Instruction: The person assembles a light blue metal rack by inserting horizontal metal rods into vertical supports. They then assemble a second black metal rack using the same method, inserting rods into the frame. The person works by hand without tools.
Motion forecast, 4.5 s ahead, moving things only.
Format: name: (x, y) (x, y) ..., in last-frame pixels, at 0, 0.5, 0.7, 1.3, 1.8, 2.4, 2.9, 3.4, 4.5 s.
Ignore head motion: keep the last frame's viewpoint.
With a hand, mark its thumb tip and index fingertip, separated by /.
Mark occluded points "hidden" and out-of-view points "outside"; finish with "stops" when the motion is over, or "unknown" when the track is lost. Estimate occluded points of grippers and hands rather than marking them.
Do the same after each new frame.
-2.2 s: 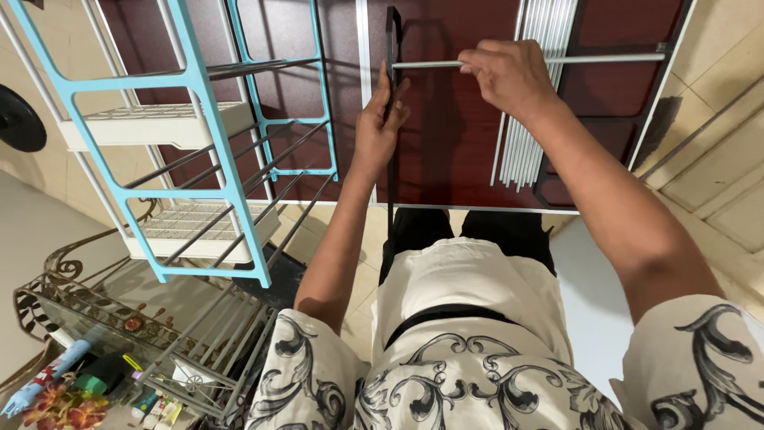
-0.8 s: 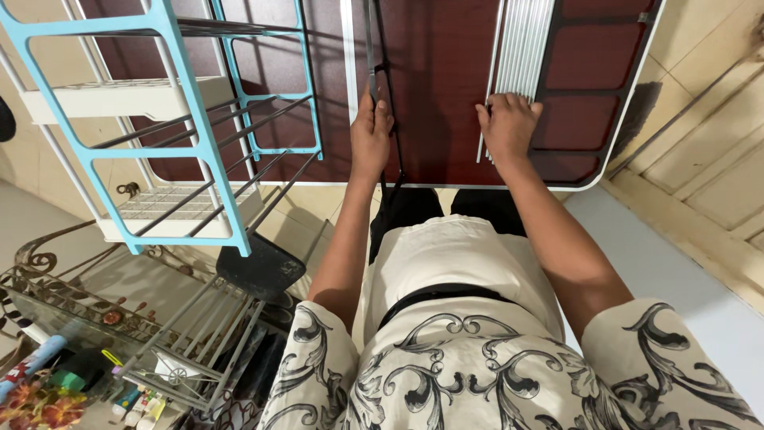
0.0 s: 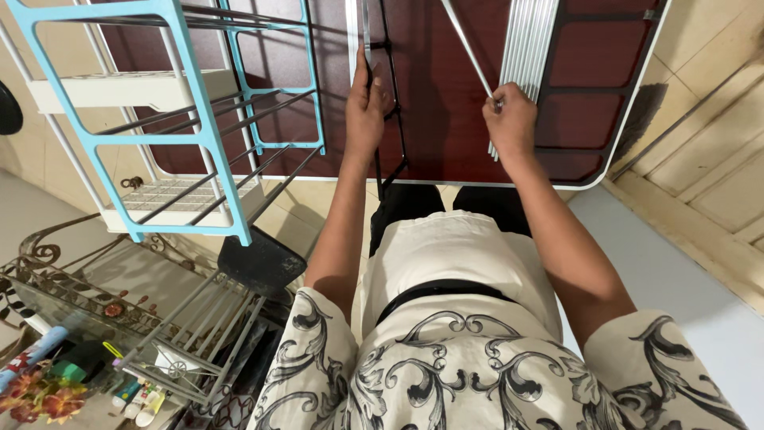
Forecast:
black rack side frame: (374, 43) (357, 45) (355, 45) (361, 52) (367, 61) (381, 64) (388, 64) (385, 49) (361, 61)
silver metal rod: (470, 55) (461, 91) (459, 94) (473, 86) (488, 75) (490, 66) (481, 71) (472, 51) (472, 51)
left hand: (378, 82)/(359, 48) (363, 78)/(346, 42) (362, 80)/(346, 45) (366, 87)/(351, 52) (374, 97)/(360, 59) (391, 101)/(370, 62) (398, 103)/(373, 62) (394, 136)/(368, 98) (366, 145)/(353, 111)
right hand: (488, 98)/(496, 99) (484, 110)/(482, 95) (480, 108)/(479, 95) (496, 97)/(485, 91) (513, 77)/(497, 75) (511, 70)/(500, 63) (500, 74)/(495, 64) (488, 105)/(500, 100) (479, 122)/(481, 104)

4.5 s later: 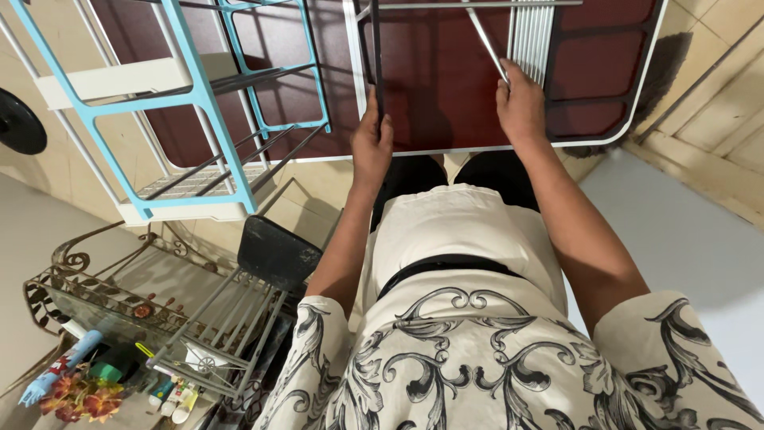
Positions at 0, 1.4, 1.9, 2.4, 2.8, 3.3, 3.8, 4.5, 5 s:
black rack side frame: (375, 30) (328, 44) (346, 36) (357, 42) (369, 39) (390, 24) (392, 23) (392, 27) (399, 36)
silver metal rod: (482, 36) (449, 97) (483, 77) (494, 77) (489, 72) (488, 63) (490, 59) (499, 36) (499, 36)
left hand: (386, 119)/(371, 85) (337, 102)/(322, 77) (354, 102)/(340, 74) (367, 113)/(355, 80) (377, 109)/(363, 71) (392, 89)/(378, 54) (400, 90)/(382, 57) (412, 103)/(386, 65) (413, 115)/(390, 79)
right hand: (502, 84)/(503, 64) (478, 101)/(464, 94) (456, 80)/(447, 72) (477, 76)/(458, 74) (484, 73)/(463, 70) (486, 66)/(471, 58) (479, 63)/(474, 45) (511, 84)/(520, 78) (517, 76)/(530, 75)

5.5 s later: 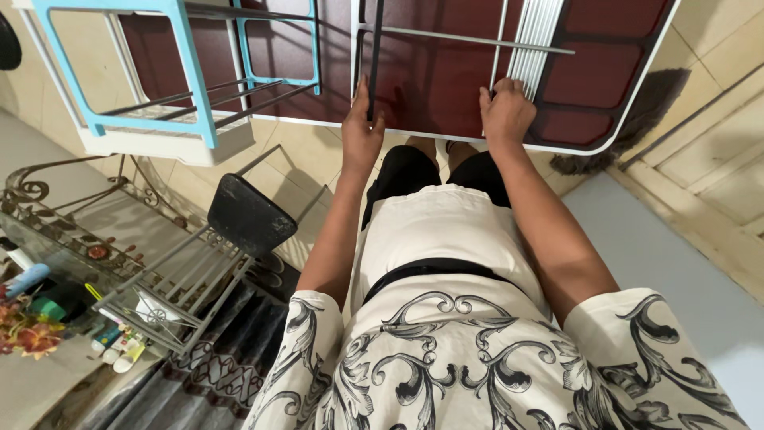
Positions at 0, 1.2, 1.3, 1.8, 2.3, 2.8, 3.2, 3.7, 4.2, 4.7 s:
black rack side frame: (376, 30) (296, 62) (295, 65) (293, 79) (294, 80) (295, 79) (302, 76) (296, 60) (330, 38) (411, 9)
silver metal rod: (477, 39) (428, 47) (428, 46) (472, 49) (454, 49) (511, 49) (449, 45) (442, 49) (458, 47) (434, 20)
silver metal rod: (500, 30) (440, 121) (439, 131) (424, 132) (423, 130) (433, 128) (442, 128) (436, 124) (441, 119) (471, 114)
left hand: (380, 112)/(362, 75) (319, 117)/(308, 95) (317, 116)/(304, 95) (316, 117)/(303, 96) (313, 116)/(302, 97) (319, 118)/(308, 97) (330, 126)/(318, 106) (341, 133)/(328, 107) (355, 121)/(340, 92) (427, 119)/(445, 97)
right hand: (482, 92)/(497, 93) (447, 133)/(444, 118) (442, 138)/(437, 126) (426, 137)/(421, 129) (428, 136)/(420, 129) (419, 132)/(414, 123) (430, 134)/(423, 121) (437, 127)/(428, 121) (439, 124)/(436, 115) (513, 114)/(520, 97)

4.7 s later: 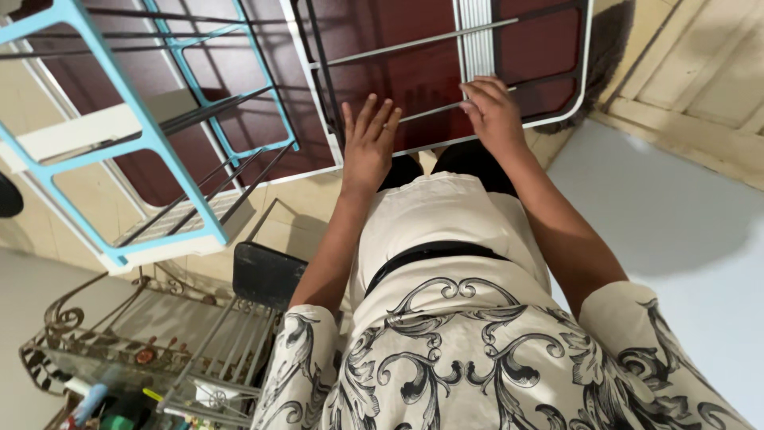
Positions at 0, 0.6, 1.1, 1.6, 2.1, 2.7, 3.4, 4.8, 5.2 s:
silver metal rod: (426, 113) (384, 110) (384, 110) (384, 110) (384, 110) (384, 110) (384, 110) (384, 110) (381, 79)
black rack side frame: (537, 26) (537, 26) (506, 6) outside outside outside (499, 26) outside outside
left hand: (388, 132)/(396, 108) (444, 109)/(459, 86) (399, 114)/(411, 96) (377, 127)/(395, 102) (378, 114)/(387, 103) (388, 111)/(386, 91) (455, 17)/outside (418, 67)/(428, 38) (412, 78)/(419, 66)
right hand: (464, 101)/(464, 83) (537, 80)/(529, 59) (530, 71)/(523, 66) (535, 61)/(528, 56) (537, 61)/(530, 53) (528, 67)/(532, 53) (544, 35)/(522, 11) outside outside

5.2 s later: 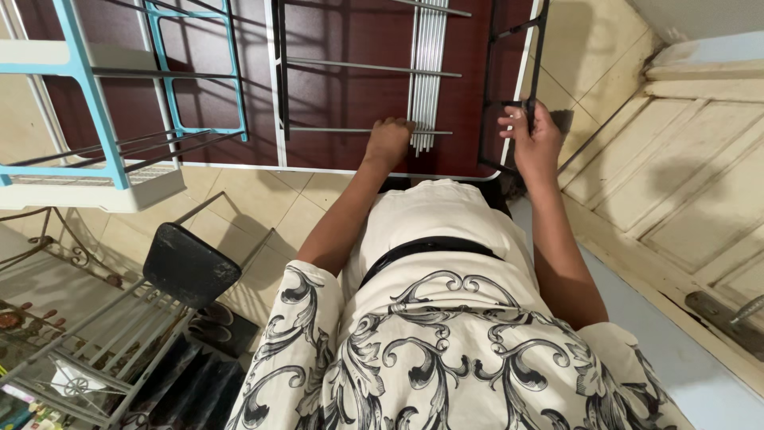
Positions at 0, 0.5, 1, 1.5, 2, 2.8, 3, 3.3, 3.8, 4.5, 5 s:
black rack side frame: (283, 57) (285, 59) (292, 82) (300, 108) stops
silver metal rod: (406, 2) (427, 16) hidden hidden hidden hidden hidden hidden hidden hidden hidden
silver metal rod: (375, 67) (377, 75) (395, 104) (403, 127) (406, 131) (402, 132) (399, 128) (398, 128) (401, 122) (393, 123) (393, 123)
silver metal rod: (371, 130) (377, 135) (396, 156) (407, 174) (409, 176) (407, 177) (405, 175) (406, 174) (409, 173) (403, 173) (401, 173)
black rack side frame: (517, 33) (515, 42) (524, 66) (523, 97) (524, 87) (514, 91) (513, 89) (515, 90) (519, 88) (520, 94) (508, 94)
left hand: (400, 137)/(410, 129) (409, 142)/(421, 135) (429, 157)/(437, 148) (437, 167)/(446, 157) (442, 168)/(449, 159) (441, 169)/(448, 161) (439, 169)/(449, 161) (441, 167)/(449, 159) (447, 166)/(456, 156) (445, 169)/(453, 161) (450, 168)/(449, 162)
right hand: (518, 111)/(522, 97) (524, 111)/(522, 95) (540, 125)/(527, 112) (532, 142)/(528, 123) (519, 151)/(530, 125) (521, 129)/(510, 119) (517, 129)/(507, 118) (517, 130)/(508, 119) (526, 125)/(511, 117) (517, 155)/(513, 140) (510, 158)/(505, 153)

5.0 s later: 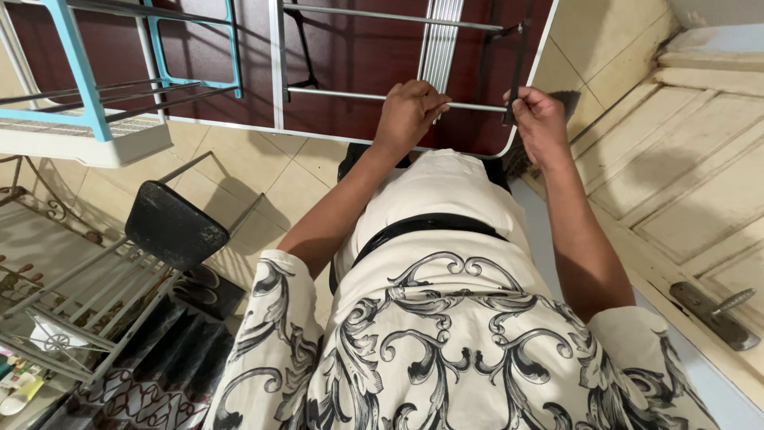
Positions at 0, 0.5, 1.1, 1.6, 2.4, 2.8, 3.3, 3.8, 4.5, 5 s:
black rack side frame: (289, 21) (287, 25) (284, 0) outside outside (283, 1) (285, 1) (287, 13) stops
silver metal rod: (393, 17) (391, 18) (388, 9) (389, 9) (394, 10) (395, 18) (397, 18) (395, 35) stops
silver metal rod: (396, 99) (393, 98) (388, 92) (388, 90) (385, 92) (385, 96) (387, 98) (383, 112) stops
black rack side frame: (517, 29) (515, 30) (510, 25) (513, 3) outside (521, 5) (523, 6) (511, 27) stops
left hand: (448, 106)/(448, 100) (445, 105)/(446, 101) (438, 100)/(439, 93) (424, 38)/(438, 17) (439, 21)/(450, 16) (438, 29)/(452, 22) (446, 29)/(453, 24) (444, 48)/(452, 43) (443, 53)/(451, 46) (440, 54)/(450, 47)
right hand: (512, 103)/(507, 97) (505, 101)/(504, 100) (505, 86)/(504, 72) (522, 26)/(526, 7) (517, 32)/(516, 24) (518, 34)/(517, 26) (519, 37)/(518, 27) (511, 57)/(512, 49) (510, 65)/(510, 54) (503, 68)/(506, 58)

